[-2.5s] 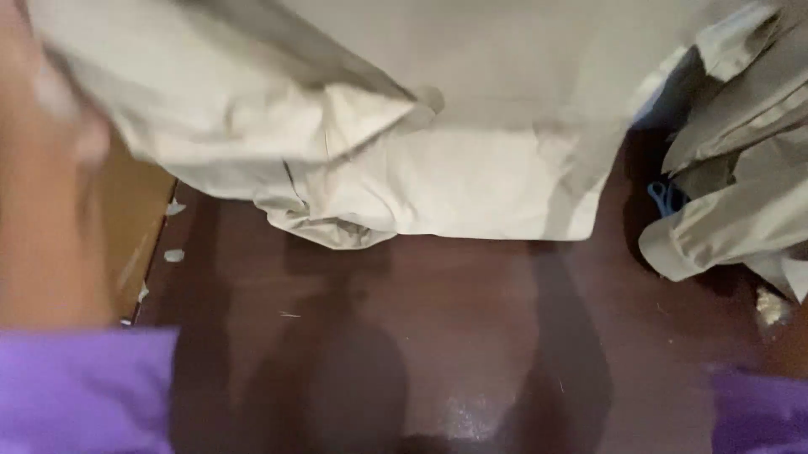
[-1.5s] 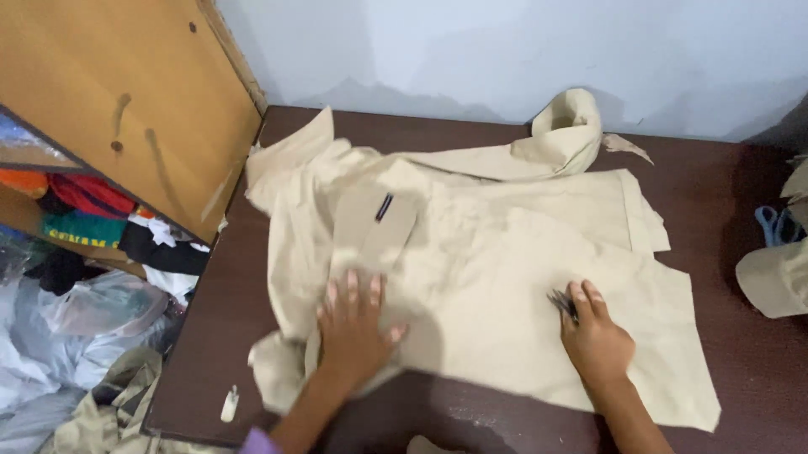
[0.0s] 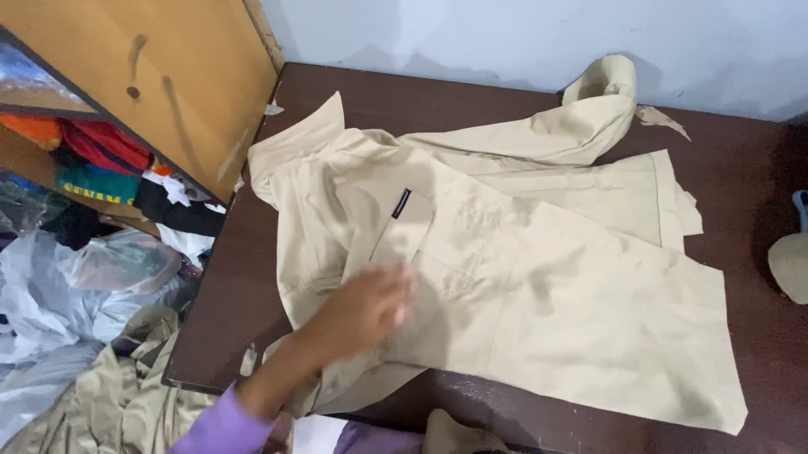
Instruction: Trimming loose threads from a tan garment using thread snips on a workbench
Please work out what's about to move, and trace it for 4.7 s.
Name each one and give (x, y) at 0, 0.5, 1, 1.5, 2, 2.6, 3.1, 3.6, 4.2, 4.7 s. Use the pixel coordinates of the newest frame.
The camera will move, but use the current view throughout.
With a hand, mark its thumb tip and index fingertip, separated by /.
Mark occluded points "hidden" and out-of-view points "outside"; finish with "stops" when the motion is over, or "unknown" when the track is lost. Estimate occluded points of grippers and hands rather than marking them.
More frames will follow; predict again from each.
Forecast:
tan long-sleeved shirt: (486, 271) (491, 269) (491, 269) (495, 266) (494, 262) (484, 260) (496, 250) (466, 272) (459, 270) (442, 287)
black thread snips: hidden (569, 288) (584, 288) (451, 253) (462, 259) (426, 302) (461, 278) hidden hidden hidden
left hand: (403, 309)/(412, 293) (426, 306)/(416, 275) (424, 255)/(413, 263) (396, 258)/(395, 261) (379, 251)/(384, 240) (380, 256)/(382, 245) (387, 268)/(389, 250) (322, 276)/(336, 269) (380, 212)/(372, 181) (317, 362)/(311, 338)

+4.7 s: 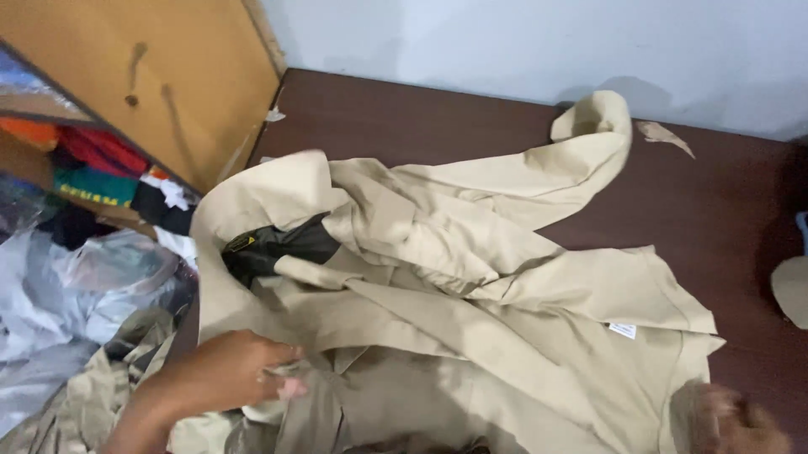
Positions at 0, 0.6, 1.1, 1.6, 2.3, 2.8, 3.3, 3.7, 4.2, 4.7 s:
tan long-sleeved shirt: (436, 309) (439, 312) (478, 267) (467, 196) (461, 249) (494, 228) (496, 245) (478, 236) stops
black thread snips: hidden (586, 301) hidden hidden (575, 334) (675, 330) (625, 345) (667, 352) (521, 342) (525, 338)
left hand: (304, 387)/(300, 360) (331, 250)/(340, 216) (273, 64)/(273, 79) (98, 139)/(61, 120) (327, 281)/(329, 243) (387, 253)/(388, 222) (441, 289)/(449, 264) (402, 276)/(407, 258) (471, 329)/(472, 316) (485, 323)/(484, 325)
right hand: (707, 393)/(707, 397) (573, 314)/(570, 283) (694, 160)/(710, 143) outside (573, 350)/(576, 316) (672, 344)/(686, 324) (632, 344)/(623, 317) (656, 343)/(656, 330) (501, 340)/(499, 337) (520, 346)/(524, 331)

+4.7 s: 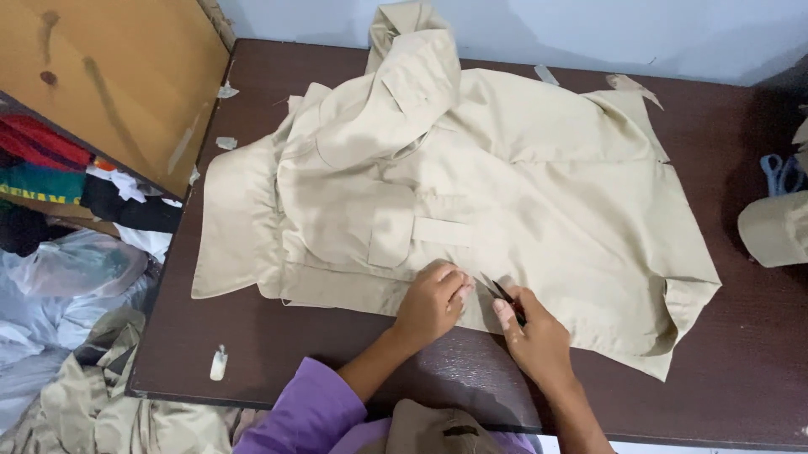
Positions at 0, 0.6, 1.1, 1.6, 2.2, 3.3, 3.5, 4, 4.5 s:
black thread snips: (505, 298) (508, 296) (516, 294) (497, 293) (483, 291) (456, 292) (458, 289) (485, 299) (465, 297)
left hand: (464, 287)/(463, 288) (452, 293)/(458, 290) (455, 285)/(463, 292) (467, 296)/(465, 287) (452, 282)/(455, 278) (448, 268)/(449, 271) (447, 271)/(447, 274) (446, 288)/(449, 297) (446, 284)/(442, 285)
right hand: (500, 305)/(504, 291) (505, 310)/(518, 287) (514, 310)/(520, 283) (508, 308)/(504, 284) (493, 304)/(486, 285) (468, 313)/(463, 302) (468, 309)/(462, 297) (487, 313)/(484, 289) (478, 307)/(469, 288)

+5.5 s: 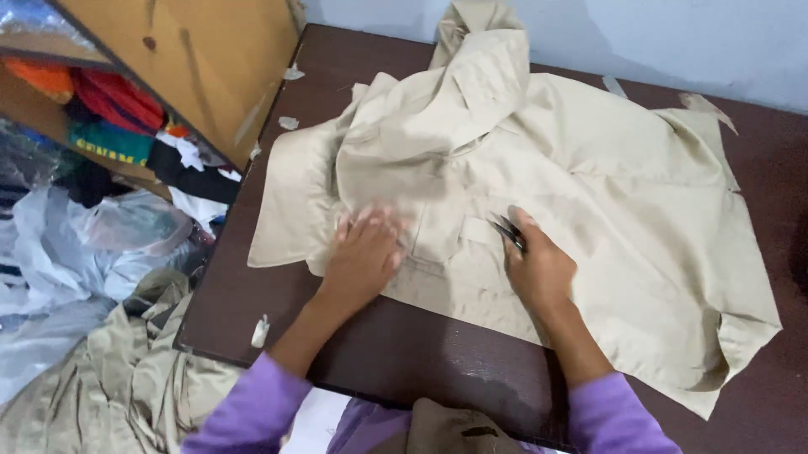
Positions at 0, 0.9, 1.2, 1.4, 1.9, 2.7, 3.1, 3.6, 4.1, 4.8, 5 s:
tan long-sleeved shirt: (511, 208) (518, 226) (520, 233) (529, 226) (531, 227) (525, 220) stops
black thread snips: (509, 231) (464, 294) (416, 289) (410, 284) (414, 266) (414, 280) (413, 276) (403, 327) (417, 283) (408, 281) (385, 287)
left hand: (402, 251)/(395, 230) (333, 325)/(329, 318) (363, 309)/(362, 295) (367, 285)/(357, 270) (381, 269)/(367, 253) (370, 268)/(373, 252) (371, 269)/(374, 256) stops
right hand: (505, 240)/(514, 210) (452, 301)/(449, 277) (407, 293)/(401, 280) (404, 288)/(392, 270) (400, 268)/(396, 272) (404, 288)/(414, 277) (411, 286)/(417, 283) (381, 334)/(390, 340) (408, 288)/(419, 292) (389, 291)/(403, 269) (393, 289)/(389, 274)

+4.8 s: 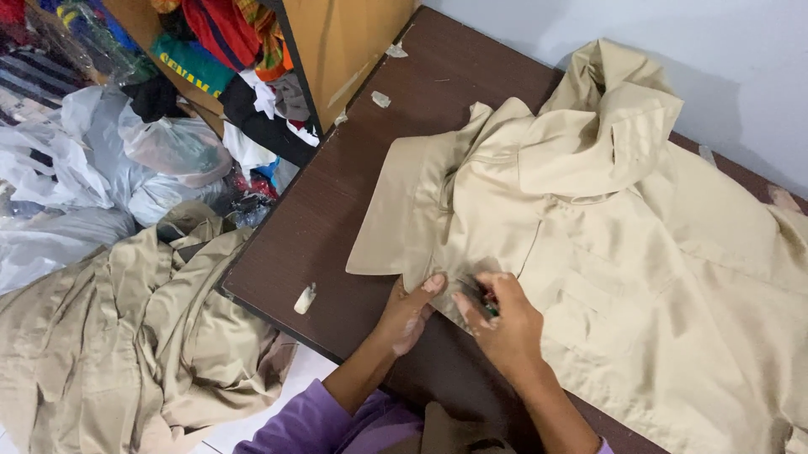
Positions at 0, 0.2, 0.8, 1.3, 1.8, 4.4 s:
black thread snips: (480, 295) (452, 293) (498, 321) (484, 296) (484, 288) (623, 333)
right hand: (458, 299)/(477, 281) (458, 298)/(463, 282) (471, 324)/(483, 313) (470, 296)/(479, 298) (470, 289)/(480, 296) (611, 312)/(596, 312)

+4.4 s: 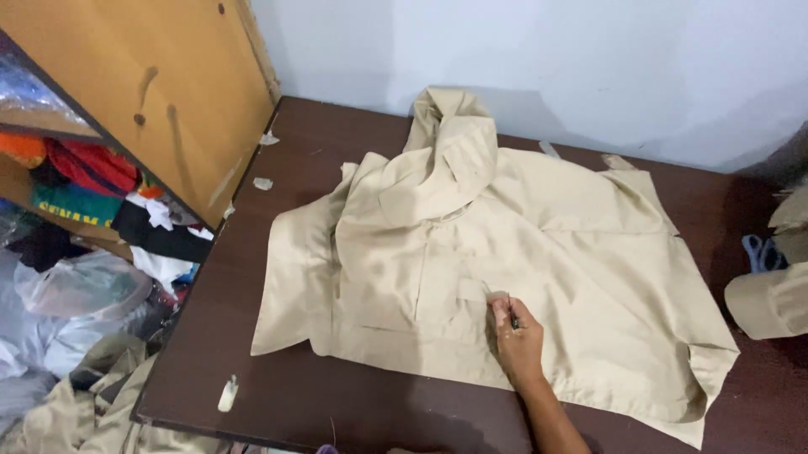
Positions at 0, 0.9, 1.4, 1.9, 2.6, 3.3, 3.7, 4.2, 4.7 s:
tan long-sleeved shirt: (486, 271) (500, 299) (498, 298) (496, 297) (494, 302) (493, 300) (498, 307) (489, 310) (460, 297)
black thread snips: (513, 318) (523, 321) (505, 310) (508, 310) (510, 310) (510, 311) (509, 312) (483, 332) (713, 313)
right hand: (497, 304)/(488, 308) (506, 317)/(498, 329) (508, 308)/(511, 304) (512, 312)/(513, 305) (514, 314)/(513, 306) (513, 316)/(511, 304) (511, 316)/(512, 302) (477, 343)/(484, 320) (693, 307)/(692, 307)

